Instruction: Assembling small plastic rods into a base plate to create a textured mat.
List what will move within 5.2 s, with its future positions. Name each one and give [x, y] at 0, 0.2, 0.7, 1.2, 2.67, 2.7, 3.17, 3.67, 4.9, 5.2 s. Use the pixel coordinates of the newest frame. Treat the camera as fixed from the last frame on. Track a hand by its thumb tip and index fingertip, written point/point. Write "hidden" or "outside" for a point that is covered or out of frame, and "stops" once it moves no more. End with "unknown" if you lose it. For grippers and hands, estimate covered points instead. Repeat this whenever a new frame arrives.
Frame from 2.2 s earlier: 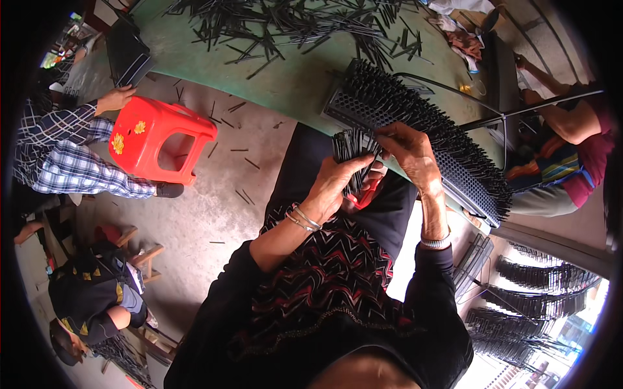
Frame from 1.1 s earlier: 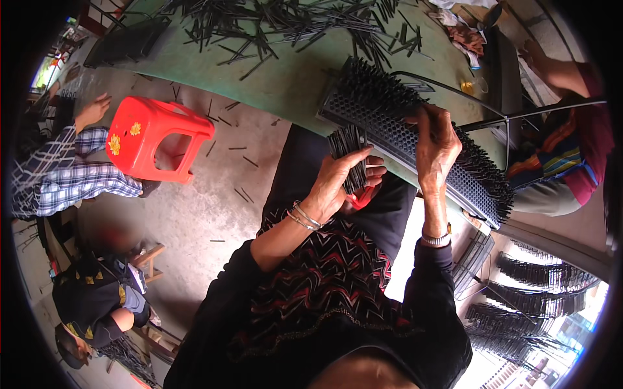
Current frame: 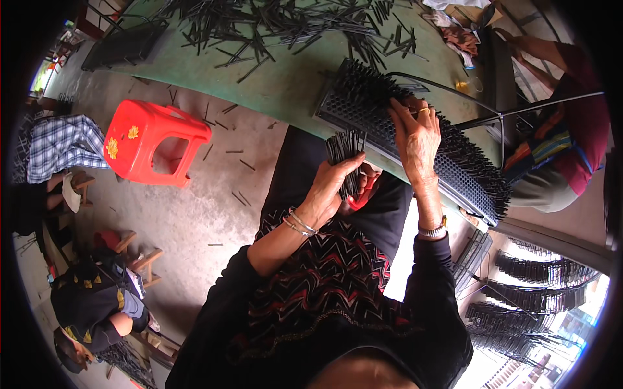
bundle of black plastic rods: [348, 159] [348, 156] [359, 160] [354, 158] [356, 162] [355, 164] [372, 161] [371, 171] [363, 159] [359, 159]
left hand: [362, 154]/[368, 159] [366, 156]/[372, 160] [377, 162]/[379, 164] [370, 153]/[375, 158] [368, 159]/[373, 162] [368, 160]/[373, 163] [390, 163]/[392, 167] [389, 170]/[390, 173] [381, 155]/[382, 157] [377, 152]/[377, 157]
right hand: [395, 112]/[394, 98] [392, 124]/[394, 108] [386, 148]/[385, 146] [423, 121]/[425, 121] [399, 113]/[404, 108] [399, 113]/[404, 109] [417, 136]/[416, 125] [401, 153]/[395, 152] [438, 127]/[436, 118] [435, 125]/[432, 114]

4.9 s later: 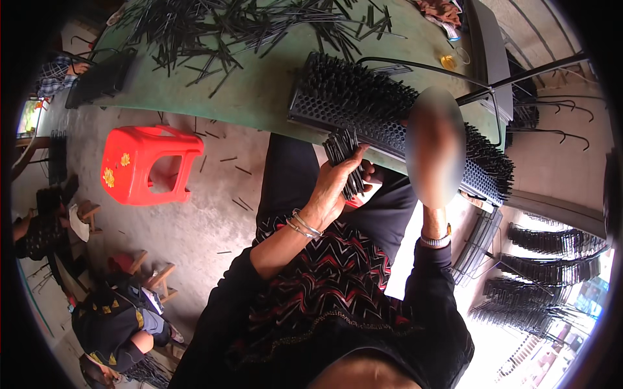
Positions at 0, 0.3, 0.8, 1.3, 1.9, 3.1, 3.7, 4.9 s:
bundle of black plastic rods: [346, 158] [341, 158] [344, 159] [351, 165] [363, 161] [363, 169] [368, 171] [368, 173]
left hand: [363, 152]/[366, 152] [358, 149]/[361, 153] [360, 151]/[365, 155] [375, 162]/[378, 162] [377, 153]/[385, 155] [382, 163]/[385, 168] [386, 166]/[388, 167] [385, 167]/[387, 172]
right hand: [422, 113]/[419, 103] [418, 111]/[413, 99] [396, 115]/[395, 97] [382, 149]/[380, 145] [433, 122]/[432, 116] [392, 149]/[392, 141] [411, 152]/[409, 148] [425, 125]/[425, 119]

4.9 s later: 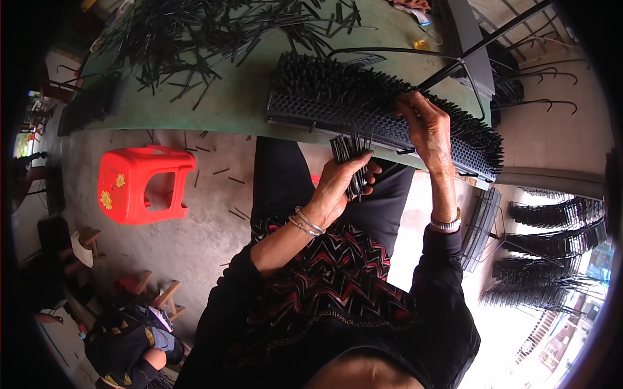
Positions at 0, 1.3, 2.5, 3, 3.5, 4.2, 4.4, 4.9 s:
bundle of black plastic rods: [352, 162] [355, 159] [359, 163] [361, 164] [363, 167] stops
left hand: [368, 154]/[372, 159] [365, 147]/[372, 147] [372, 154]/[382, 163] [376, 157]/[384, 165] [381, 161]/[382, 165] [381, 158]/[384, 163] [382, 159]/[388, 165] [387, 163]/[389, 164]
right hand: [402, 107]/[401, 101] [427, 111]/[424, 104] [421, 109]/[420, 101] [416, 111]/[416, 103] [420, 110]/[420, 104] [407, 113]/[407, 100] [403, 114]/[403, 98] [397, 150]/[394, 146]

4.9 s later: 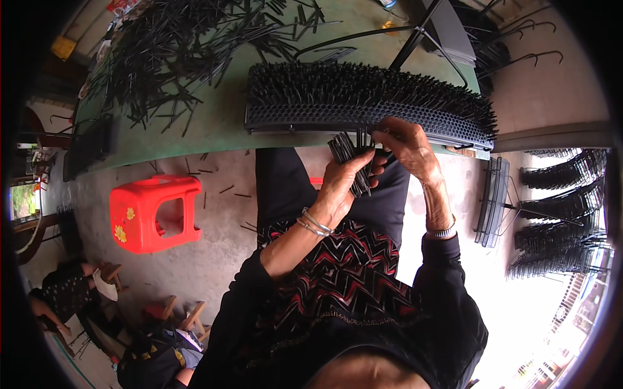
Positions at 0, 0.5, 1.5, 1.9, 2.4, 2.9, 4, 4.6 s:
left hand: [371, 150]/[374, 151] [369, 144]/[372, 146] [364, 140]/[371, 142] [369, 137]/[378, 145] [381, 146]/[387, 149] [368, 138]/[376, 140] [376, 143]/[383, 150] [368, 139]/[376, 143]
right hand: [378, 136]/[375, 132] [403, 121]/[400, 120] [398, 100]/[395, 89] [401, 99]/[398, 87] [388, 134]/[386, 131] [435, 99]/[432, 95] [394, 121]/[396, 106] [422, 100]/[429, 95]

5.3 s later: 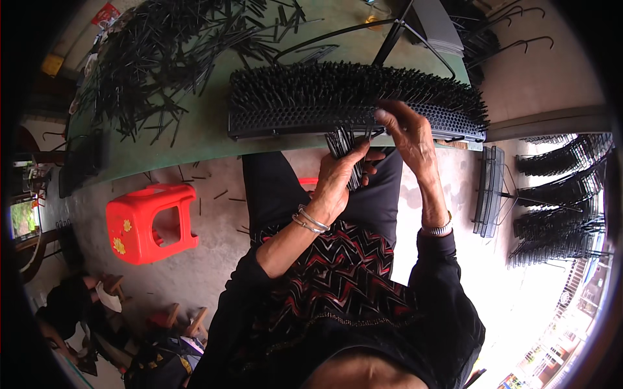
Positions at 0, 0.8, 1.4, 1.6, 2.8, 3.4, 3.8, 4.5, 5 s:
bundle of black plastic rods: [347, 154] [345, 150] [341, 144] [318, 136] [295, 118] [366, 166] [361, 162] [348, 140] [351, 139]
perforated base plate with hanger: [356, 101] [356, 101] [356, 101] [356, 101] [341, 88] [350, 85] stops
left hand: [366, 142]/[371, 144] [358, 137]/[366, 140] [351, 134]/[360, 137] [333, 125]/[338, 130] [310, 109]/[316, 115] [385, 161]/[388, 167] [381, 159]/[385, 165] [362, 127]/[372, 132] [364, 128]/[374, 135]
right hand: [381, 114]/[382, 103] [419, 91]/[417, 86] [399, 95]/[394, 84] [396, 99]/[395, 82] [467, 122]/[472, 126] [395, 148]/[390, 150] [395, 140]/[389, 140] [418, 76]/[416, 69] [397, 81]/[394, 70]

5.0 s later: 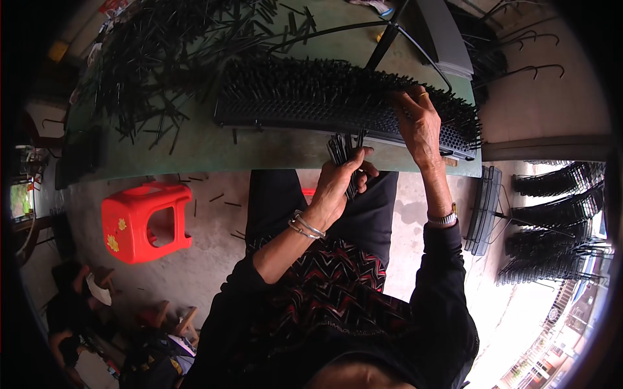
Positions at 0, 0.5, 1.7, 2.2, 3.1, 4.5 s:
bundle of black plastic rods: [347, 159] [357, 161] [362, 151] [364, 153] [378, 155] [369, 157]
left hand: [361, 149]/[370, 156] [375, 153]/[382, 158] [376, 144]/[382, 148] [379, 147]/[388, 151] [392, 146]/[400, 158] [383, 152]/[391, 153]
right hand: [398, 102]/[396, 91] [385, 139]/[379, 136] [409, 105]/[407, 94] [411, 106]/[412, 91] [408, 136]/[404, 136] [438, 103]/[435, 95]

